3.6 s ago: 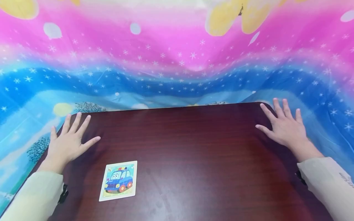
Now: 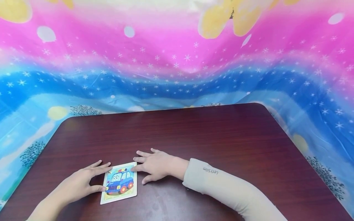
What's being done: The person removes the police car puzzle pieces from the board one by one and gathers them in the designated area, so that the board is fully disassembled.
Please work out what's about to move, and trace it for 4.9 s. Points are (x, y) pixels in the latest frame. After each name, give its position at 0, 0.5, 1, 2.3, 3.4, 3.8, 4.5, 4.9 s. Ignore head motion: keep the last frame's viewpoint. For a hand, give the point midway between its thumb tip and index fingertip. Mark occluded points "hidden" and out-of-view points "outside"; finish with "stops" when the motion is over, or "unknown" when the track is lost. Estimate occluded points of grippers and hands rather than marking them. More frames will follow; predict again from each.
police car puzzle board: (119, 182) (128, 179) (139, 172) (169, 162) (180, 159) stops
left hand: (112, 180) (119, 177) (130, 171) (157, 160) (169, 156) (168, 158) (168, 162) (168, 162)
right hand: (136, 178) (144, 175) (153, 168) (180, 160) (191, 156) (186, 150) (174, 152) (173, 154)

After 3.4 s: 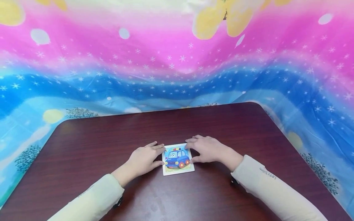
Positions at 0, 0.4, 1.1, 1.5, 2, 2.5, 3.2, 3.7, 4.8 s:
right hand: (189, 156) (183, 150) (172, 153) (171, 154) (171, 154) (171, 154) (170, 153) (169, 150) (173, 145)

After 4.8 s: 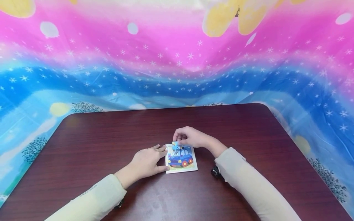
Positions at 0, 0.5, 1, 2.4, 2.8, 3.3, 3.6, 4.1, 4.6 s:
blue and yellow corner puzzle piece: (176, 145) (183, 142) (196, 138) (204, 145) stops
right hand: (178, 143) (185, 139) (198, 135) (209, 138) (201, 138) (186, 143) (180, 147) (178, 152) (178, 152)

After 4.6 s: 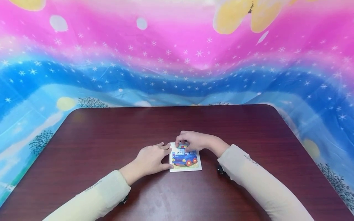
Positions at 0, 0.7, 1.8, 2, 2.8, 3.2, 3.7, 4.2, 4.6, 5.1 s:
puzzle piece with red siren: (183, 146) (182, 146) (182, 146) (182, 145) (192, 142) (200, 137) (209, 134) (217, 133) (219, 136) (220, 139)
right hand: (183, 151) (182, 149) (183, 146) (183, 145) (192, 140) (200, 135) (210, 132) (219, 131) (221, 133) (221, 136)

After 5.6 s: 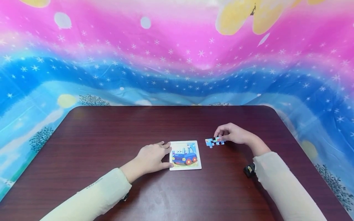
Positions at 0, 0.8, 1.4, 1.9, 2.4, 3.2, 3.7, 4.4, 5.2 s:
right hand: (220, 139) (220, 137) (203, 139) (193, 145) (192, 150) (192, 151) (192, 151) (191, 145) (193, 142)

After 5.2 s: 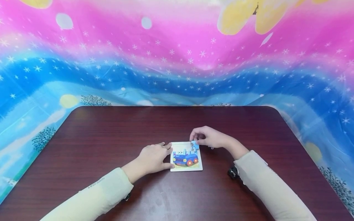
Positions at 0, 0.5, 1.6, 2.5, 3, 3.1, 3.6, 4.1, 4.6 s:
light blue corner puzzle piece: (195, 145) (201, 143) (223, 142) (235, 142) (234, 144) (234, 144) (234, 146) (234, 146) hidden
right hand: (195, 142) (201, 139) (224, 139) (235, 139) (235, 140) (234, 140) (234, 139) (214, 139) (192, 144)

